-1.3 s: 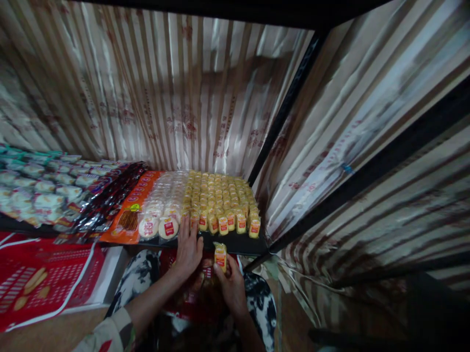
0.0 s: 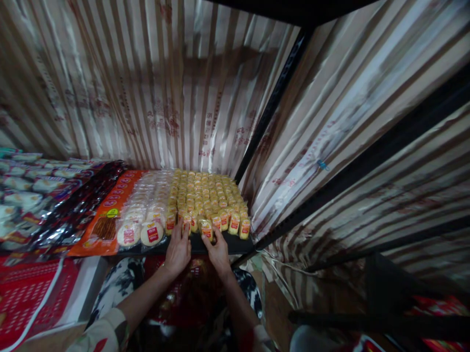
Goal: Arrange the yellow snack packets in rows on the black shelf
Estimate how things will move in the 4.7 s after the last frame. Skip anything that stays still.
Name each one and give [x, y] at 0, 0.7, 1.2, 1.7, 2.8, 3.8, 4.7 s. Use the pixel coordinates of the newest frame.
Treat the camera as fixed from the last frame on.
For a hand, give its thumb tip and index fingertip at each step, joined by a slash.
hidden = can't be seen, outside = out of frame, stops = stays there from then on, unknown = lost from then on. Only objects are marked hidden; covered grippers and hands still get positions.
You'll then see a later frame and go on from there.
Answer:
yellow snack packet with red label: [206, 230] [194, 236] [182, 237] [185, 239] [197, 236] [175, 245] [172, 244]
yellow snack packet with red label: [194, 223] [194, 223] [194, 223] [194, 223] [194, 222] [190, 230] [183, 228]
left hand: [187, 240]/[190, 221] [180, 251]/[185, 231] [173, 243]/[177, 226] [173, 247]/[178, 230] [186, 246]/[190, 227] [174, 244]/[176, 245] [171, 244]/[173, 244]
right hand: [205, 235]/[208, 225] [192, 243]/[194, 234] [179, 243]/[181, 233] [182, 244]/[186, 234] [195, 243]/[199, 235] [189, 239]/[192, 228] [186, 235]/[188, 230]

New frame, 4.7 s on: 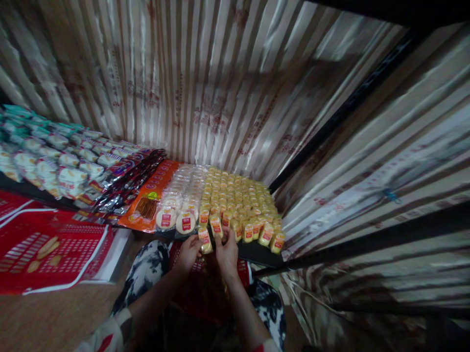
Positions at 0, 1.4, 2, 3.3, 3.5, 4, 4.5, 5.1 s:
yellow snack packet with red label: [205, 240] [206, 237] [222, 246] [220, 253] [224, 250] [221, 257] [213, 265] [214, 269]
yellow snack packet with red label: [216, 227] [213, 220] stops
left hand: [205, 240]/[205, 239] [208, 241]/[206, 239] [205, 238]/[210, 230] [210, 239]/[218, 226] [208, 239]/[218, 228] [204, 245]/[214, 232] [202, 238]/[210, 226] [203, 237]/[211, 220]
right hand: [219, 235]/[221, 230] [211, 240]/[215, 233] [224, 246]/[225, 240] [223, 256]/[225, 249] [226, 256]/[227, 250] [223, 261]/[224, 255] [214, 268]/[215, 262] [215, 274]/[216, 267]

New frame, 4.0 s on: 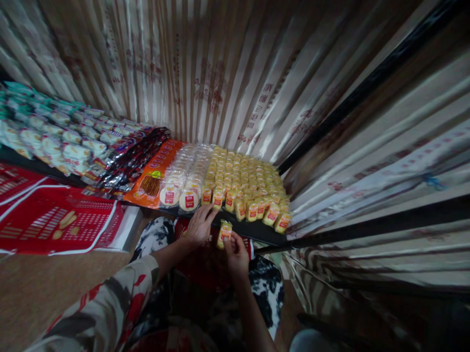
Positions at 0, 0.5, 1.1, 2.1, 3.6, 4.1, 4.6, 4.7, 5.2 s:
yellow snack packet with red label: [225, 234] [216, 241] [217, 244] [226, 242] [233, 249] [229, 254] stops
left hand: [208, 223]/[218, 211] [206, 215]/[214, 205] [207, 215]/[215, 198] [216, 222]/[224, 211] [233, 200]/[234, 201] [232, 206]/[236, 199] [234, 205]/[236, 196] [231, 199]/[231, 191] [229, 196]/[230, 189]
right hand: [226, 237]/[228, 233] [217, 243]/[218, 238] [218, 248]/[219, 243] [227, 248]/[224, 247] [234, 256]/[231, 253] [231, 256]/[229, 252] unknown

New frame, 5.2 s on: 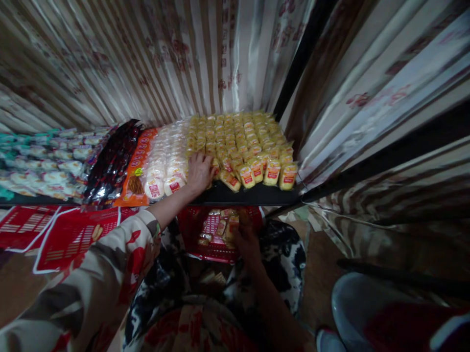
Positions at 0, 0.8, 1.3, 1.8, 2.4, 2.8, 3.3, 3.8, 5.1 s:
yellow snack packet with red label: [232, 228] [232, 226] [216, 198] [213, 183] [212, 175] [211, 176] [210, 177] [211, 174] [211, 173]
left hand: [214, 168]/[213, 160] [207, 176]/[212, 163] [205, 198]/[214, 186] [204, 194]/[213, 183] [208, 193]/[215, 183] [209, 192]/[214, 183] [208, 192]/[213, 182] [211, 193]/[216, 184] [210, 197]/[220, 183]
right hand: [234, 227]/[233, 223] [234, 229]/[233, 225] [220, 199]/[220, 195] [218, 187]/[220, 181] [218, 182]/[224, 180] [217, 185]/[221, 181] [217, 184]/[218, 178] [218, 184]/[220, 178] [226, 187]/[230, 170]

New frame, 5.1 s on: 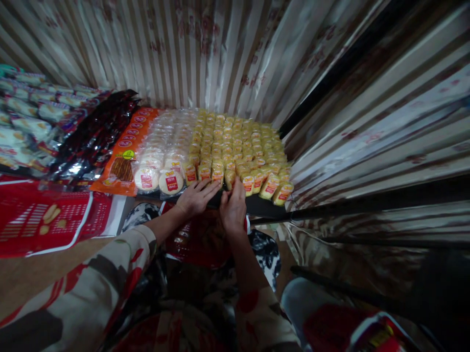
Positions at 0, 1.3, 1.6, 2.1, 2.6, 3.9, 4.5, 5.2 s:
yellow snack packet with red label: [248, 186] [248, 186] [248, 186] [248, 186] [248, 186] [248, 186] [241, 180] [238, 181]
left hand: [208, 198]/[221, 186] [208, 196]/[220, 186] [208, 196]/[220, 185] [209, 196]/[220, 185] [208, 196]/[219, 186] [222, 200]/[230, 189] [221, 199]/[231, 189] [225, 204]/[236, 195]
right hand: [228, 192]/[236, 176] [226, 183]/[235, 172] [226, 181]/[237, 171] [226, 183]/[235, 174] [228, 183]/[233, 173] [245, 196]/[255, 187] [236, 186]/[247, 178] [240, 192]/[244, 181]

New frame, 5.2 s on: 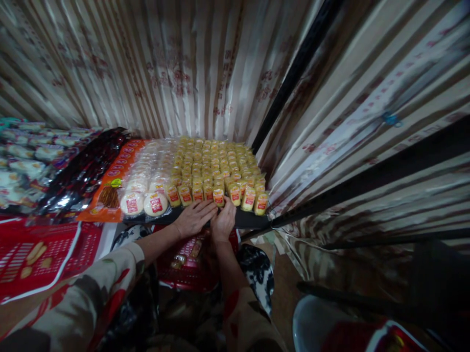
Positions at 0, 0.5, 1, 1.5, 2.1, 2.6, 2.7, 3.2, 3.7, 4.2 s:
right hand: [220, 206]/[223, 196] [229, 200]/[226, 191] [222, 175]/[220, 175] [222, 173]/[221, 170] [236, 209]/[236, 199] [230, 207]/[229, 198] [230, 206]/[229, 199] [229, 201]/[237, 190] [229, 200]/[234, 190] [225, 197]/[235, 188]

